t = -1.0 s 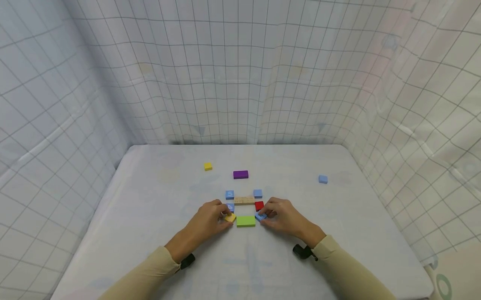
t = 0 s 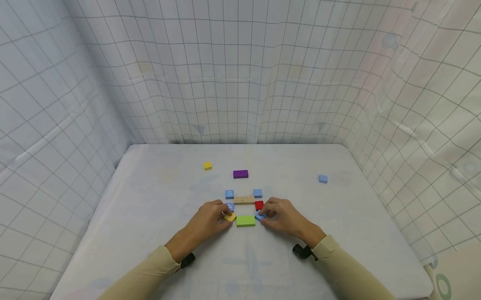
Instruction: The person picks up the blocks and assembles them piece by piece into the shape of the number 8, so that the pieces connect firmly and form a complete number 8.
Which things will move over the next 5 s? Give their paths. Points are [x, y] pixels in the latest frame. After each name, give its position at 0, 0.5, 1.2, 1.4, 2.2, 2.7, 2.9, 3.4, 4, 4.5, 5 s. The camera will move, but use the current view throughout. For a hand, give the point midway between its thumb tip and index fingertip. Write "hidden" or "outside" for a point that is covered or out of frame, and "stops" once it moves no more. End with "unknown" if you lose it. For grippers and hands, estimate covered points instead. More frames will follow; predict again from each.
left hand: [224, 221] [223, 219] [222, 208] [222, 207] [221, 207] [221, 207] [222, 207] [221, 207] [222, 207] [221, 206] [222, 197]
right hand: [253, 219] [253, 219] [254, 206] [254, 205] [255, 207] [254, 207] [254, 207] [254, 207] [254, 207] [256, 205] [266, 198]

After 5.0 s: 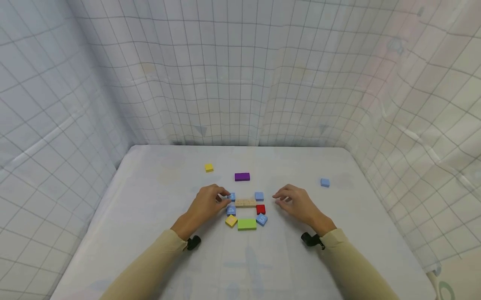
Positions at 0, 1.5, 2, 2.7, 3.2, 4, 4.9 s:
light blue square block: [325, 182] [325, 182] [328, 183] [325, 185] [318, 187] [304, 187] [287, 186]
right hand: [267, 201] [313, 181] [315, 184] [315, 185] [308, 187] [294, 187] [279, 187]

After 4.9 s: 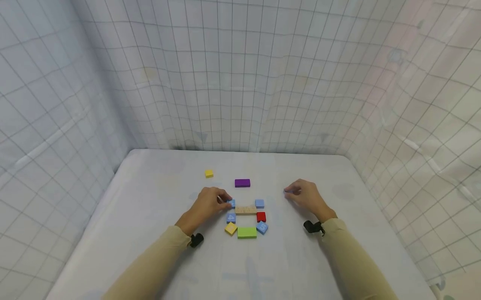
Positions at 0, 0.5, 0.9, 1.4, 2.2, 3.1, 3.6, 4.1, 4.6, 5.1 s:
light blue square block: [286, 193] [279, 194] [273, 192] [267, 191] [259, 194] stops
left hand: [223, 203] [224, 203] [223, 203] [223, 203] [223, 203] [224, 203] [224, 203] [219, 195] [204, 175] [202, 173]
right hand: [278, 193] [271, 193] [267, 191] [260, 190] [253, 192] stops

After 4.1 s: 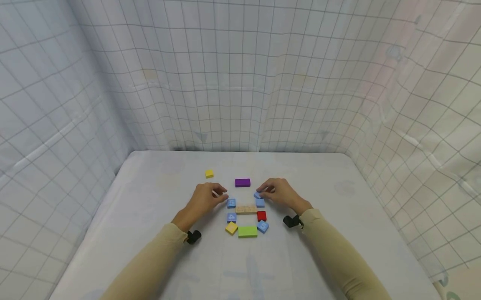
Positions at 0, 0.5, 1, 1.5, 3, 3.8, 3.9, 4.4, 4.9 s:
yellow square block: [210, 173] [210, 173] [210, 174] [211, 175] [222, 186] [229, 190] [230, 191] stops
left hand: [220, 195] [204, 175] [202, 173] [203, 175] [215, 187] [221, 188] [222, 188] [224, 190] [225, 192]

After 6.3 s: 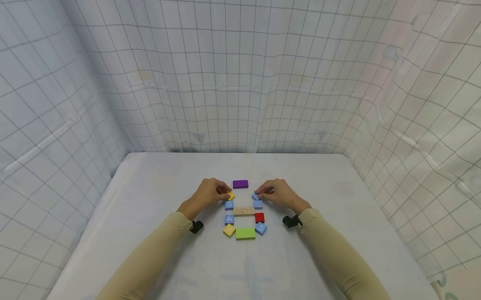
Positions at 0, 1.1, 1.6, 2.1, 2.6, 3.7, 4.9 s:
right hand: [250, 195] [247, 185] [238, 182] [236, 185] [239, 188] [239, 191] [239, 192]

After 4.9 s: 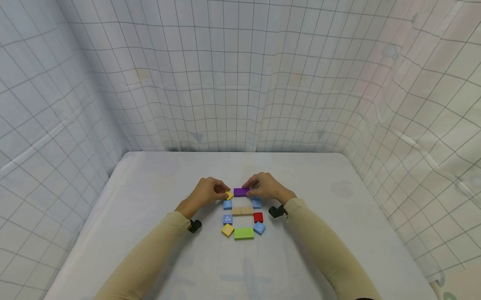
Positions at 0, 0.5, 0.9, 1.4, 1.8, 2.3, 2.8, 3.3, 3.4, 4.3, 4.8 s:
right hand: [237, 191] [241, 187] [247, 192] [247, 193] [247, 193] [247, 194] [247, 194] [245, 191] [243, 191] [239, 190] [238, 188]

